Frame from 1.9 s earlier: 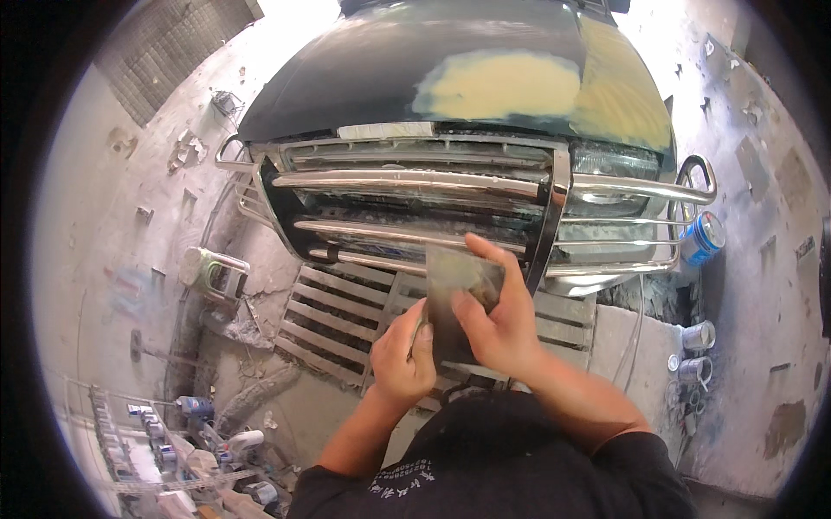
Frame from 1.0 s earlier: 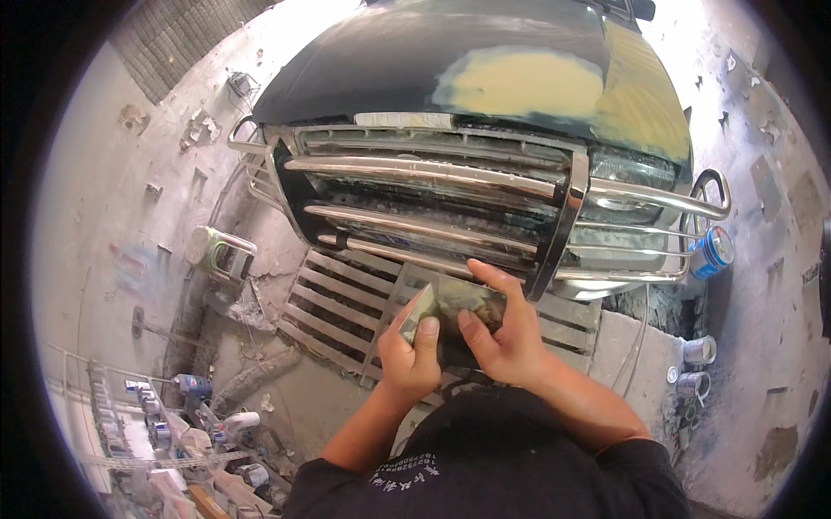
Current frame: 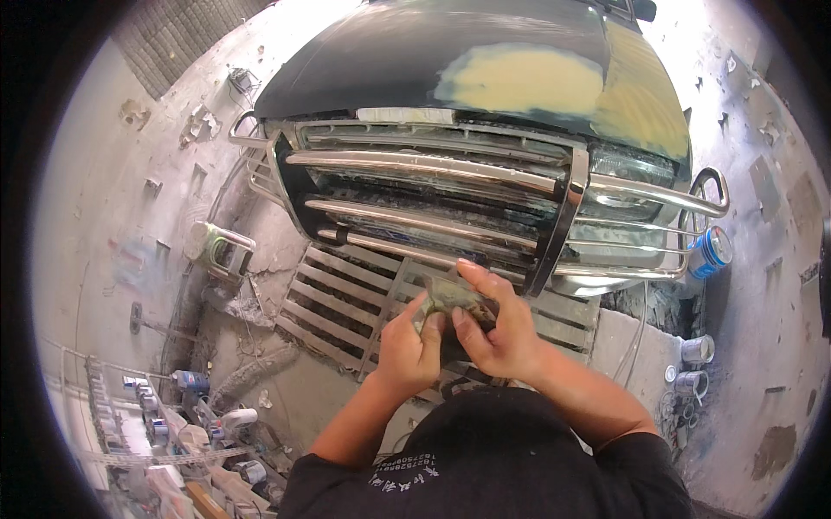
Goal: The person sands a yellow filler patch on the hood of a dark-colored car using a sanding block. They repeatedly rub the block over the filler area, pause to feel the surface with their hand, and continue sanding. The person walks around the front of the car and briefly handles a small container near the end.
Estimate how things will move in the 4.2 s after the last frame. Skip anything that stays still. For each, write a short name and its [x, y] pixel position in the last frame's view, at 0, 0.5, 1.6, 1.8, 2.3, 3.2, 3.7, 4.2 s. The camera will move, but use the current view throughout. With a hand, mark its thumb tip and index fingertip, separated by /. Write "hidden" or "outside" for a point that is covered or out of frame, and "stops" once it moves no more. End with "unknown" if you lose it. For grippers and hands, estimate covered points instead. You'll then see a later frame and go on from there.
metal filler spreader with yellow smear: [461, 315] [456, 322] [445, 323] [459, 315] [439, 336] [429, 333] [442, 313] [441, 295]
dark metal filler spreader: [427, 315] [432, 299] [422, 324] [419, 327] [414, 299] [414, 338] [408, 325] [413, 317]
left hand: [437, 314]/[440, 289] [430, 311]/[436, 290] [427, 320]/[434, 308] [415, 319]/[417, 293] [407, 319]/[414, 290] [412, 330]/[415, 314] [393, 319]/[400, 303] [400, 307]/[407, 292]
right hand: [461, 316]/[465, 262] [455, 324]/[461, 272] [448, 323]/[447, 267] [461, 304]/[473, 246] [442, 335]/[450, 284] [435, 332]/[432, 277] [444, 309]/[447, 254] [444, 293]/[445, 243]

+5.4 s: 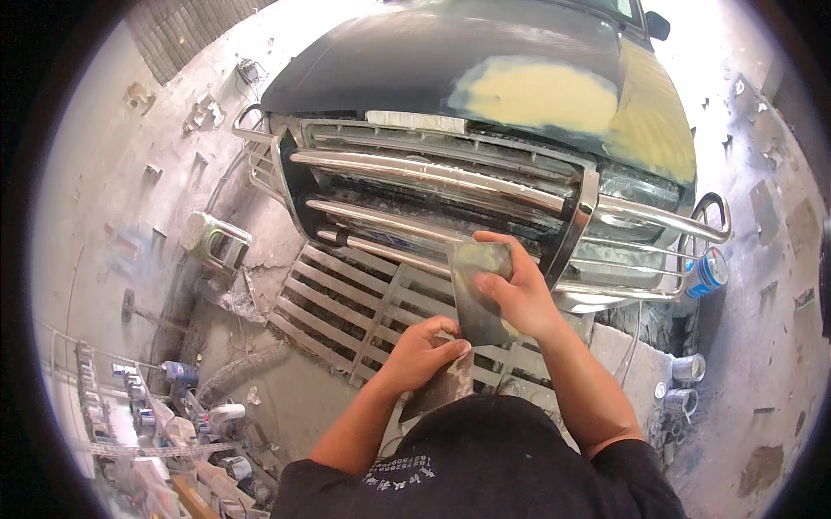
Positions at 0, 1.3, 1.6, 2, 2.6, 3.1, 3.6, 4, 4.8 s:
metal filler spreader with yellow smear: [480, 293] [500, 280] [496, 282] [492, 286] [492, 289] [497, 299] [474, 341] [459, 342] [444, 345]
dark metal filler spreader: [441, 387] [454, 399] [441, 376] [446, 374] [441, 379] [420, 360] [423, 350] [419, 348] [415, 356]
left hand: [464, 345]/[464, 336] [464, 349]/[464, 356] [451, 329]/[456, 331] [456, 331]/[460, 332] [450, 331]/[454, 335] [403, 313]/[436, 320] [396, 319]/[430, 308] [416, 335]/[427, 322] [410, 348]/[418, 329]
right hand: [481, 280]/[479, 239] [502, 260]/[504, 229] [497, 263]/[499, 229] [496, 269]/[501, 234] [497, 273]/[505, 235] [499, 280]/[505, 244] [475, 325]/[476, 293] [463, 333]/[468, 294] [450, 341]/[453, 295]

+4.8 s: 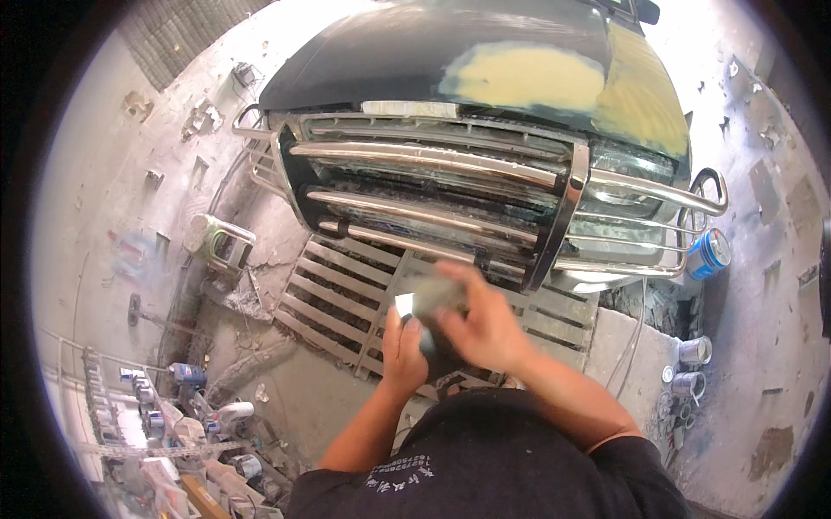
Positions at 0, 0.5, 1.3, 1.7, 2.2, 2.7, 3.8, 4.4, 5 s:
metal filler spreader with yellow smear: [441, 311] [440, 313] [454, 302] [476, 276] [436, 296] [421, 332] [500, 250] [554, 230] [590, 230]
dark metal filler spreader: [415, 327] [425, 340] [424, 333] [394, 329] [396, 360] [353, 319] [471, 302] [562, 287] [593, 307]
left hand: [410, 319]/[417, 301] [416, 314]/[418, 302] [399, 312]/[404, 303] [370, 294]/[380, 306] [428, 335]/[431, 328] [375, 278]/[385, 281] [478, 244]/[479, 251] [535, 231]/[533, 231] [598, 257]/[590, 221]
right hand: [448, 307]/[449, 261] [448, 310]/[450, 263] [454, 303]/[458, 262] [480, 271]/[488, 231] [437, 289]/[441, 252] [420, 326]/[419, 290] [565, 296]/[569, 272] [582, 308]/[613, 267] [601, 288]/[616, 249]

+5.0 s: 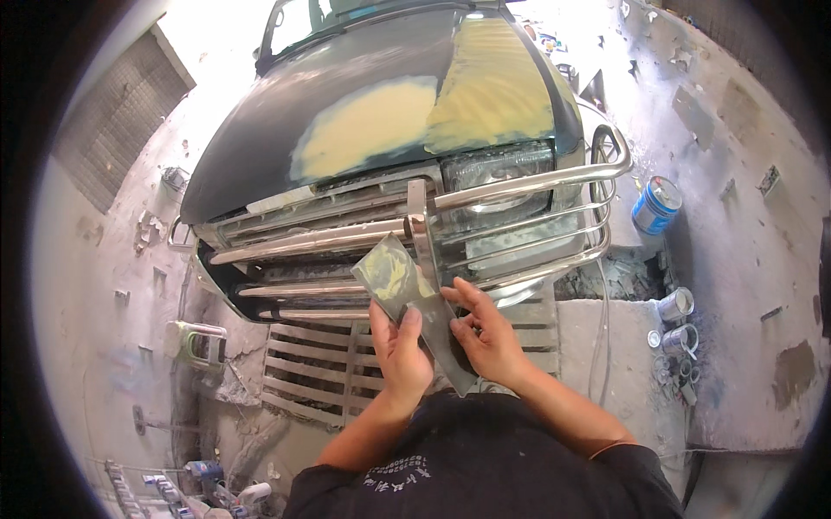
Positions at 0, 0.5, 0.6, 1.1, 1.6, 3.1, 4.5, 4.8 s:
metal filler spreader with yellow smear: [395, 285] [375, 295] [373, 298] [364, 301] [348, 307] [362, 289] [368, 303] [373, 298]
dark metal filler spreader: [448, 348] [419, 336] [416, 340] [408, 329] [398, 332] [400, 324] [413, 328] [398, 338]
left hand: [408, 310]/[396, 275] [391, 327]/[376, 291] [390, 331]/[375, 293] [380, 325]/[375, 300] [363, 330]/[359, 302] [367, 321]/[364, 293] [366, 324]/[363, 292] [369, 333]/[370, 297]
right hand: [455, 325]/[459, 280] [421, 370]/[424, 305] [417, 372]/[423, 306] [406, 358]/[418, 291] [395, 356]/[413, 293] [400, 350]/[413, 293] [416, 356]/[423, 296] [397, 362]/[405, 309]

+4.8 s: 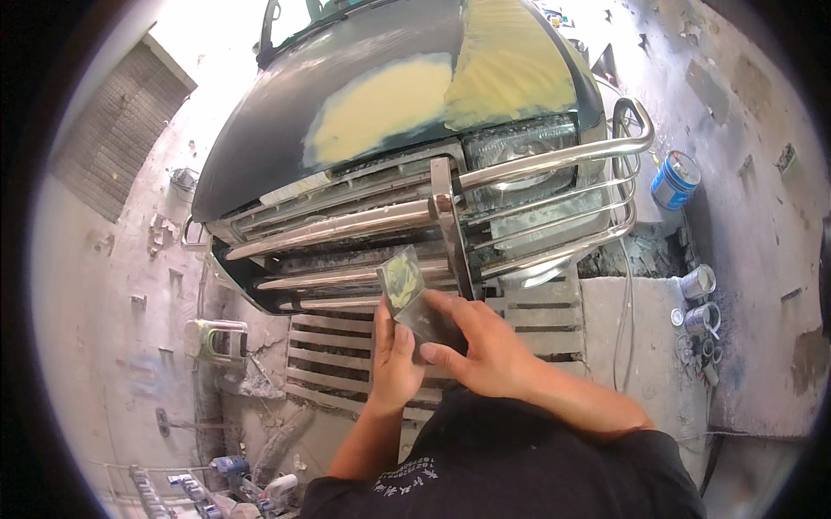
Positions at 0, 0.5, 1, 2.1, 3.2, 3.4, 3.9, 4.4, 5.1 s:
metal filler spreader with yellow smear: [401, 285] [398, 291] [384, 285] [403, 298] [408, 292] [414, 293] [415, 323] [461, 318] [456, 323]
dark metal filler spreader: [431, 327] [421, 333] [406, 341] [437, 315] [424, 333] [434, 320] [514, 321] [501, 350] [522, 299]
left hand: [399, 323]/[397, 285] [396, 334]/[391, 284] [383, 345]/[392, 289] [393, 326]/[393, 289] [402, 343]/[399, 284] [414, 331]/[405, 286] [396, 313]/[401, 285] [456, 313]/[451, 284] [451, 322]/[444, 292]
right hand: [430, 353]/[436, 295] [417, 353]/[419, 296] [410, 363]/[414, 299] [429, 344]/[441, 277] [425, 365]/[428, 301] [437, 344]/[449, 281] [520, 321]/[502, 287] [509, 330]/[508, 293] [532, 296]/[557, 246]

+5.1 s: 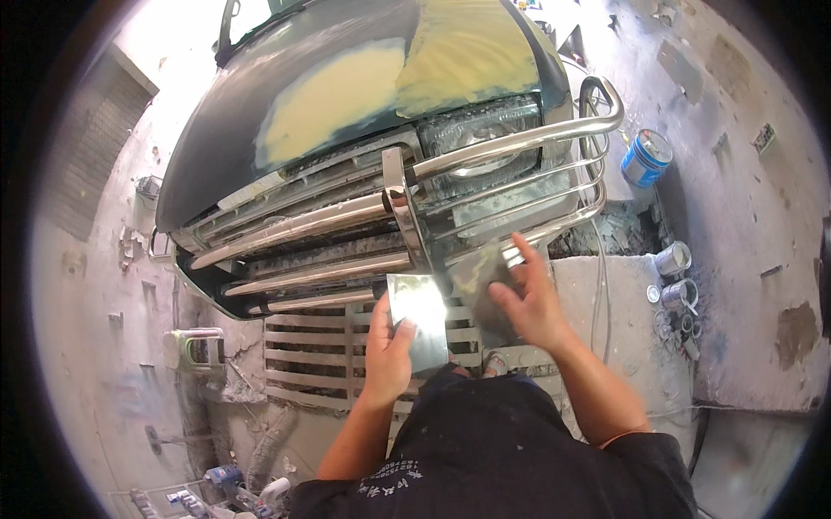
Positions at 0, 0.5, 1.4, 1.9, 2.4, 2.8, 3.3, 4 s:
metal filler spreader with yellow smear: [418, 322] [427, 311] [429, 328] [424, 337] [435, 333] [424, 329] [413, 341] [413, 359]
dark metal filler spreader: [486, 293] [456, 286] [492, 291] [463, 303] [478, 288] [510, 274] [483, 319] [474, 302]
left hand: [412, 321]/[404, 290] [420, 329]/[422, 299] [409, 327]/[437, 299] [408, 330]/[431, 298] [410, 328]/[438, 302] [408, 325]/[419, 303] [421, 300]/[425, 288] [426, 325]/[427, 332]
right hand: [496, 290]/[520, 236] [472, 303]/[471, 241] [502, 275]/[513, 223] [477, 301]/[497, 243] [485, 290]/[506, 236] [522, 262]/[545, 210] [492, 315]/[493, 249] [479, 296]/[487, 240]

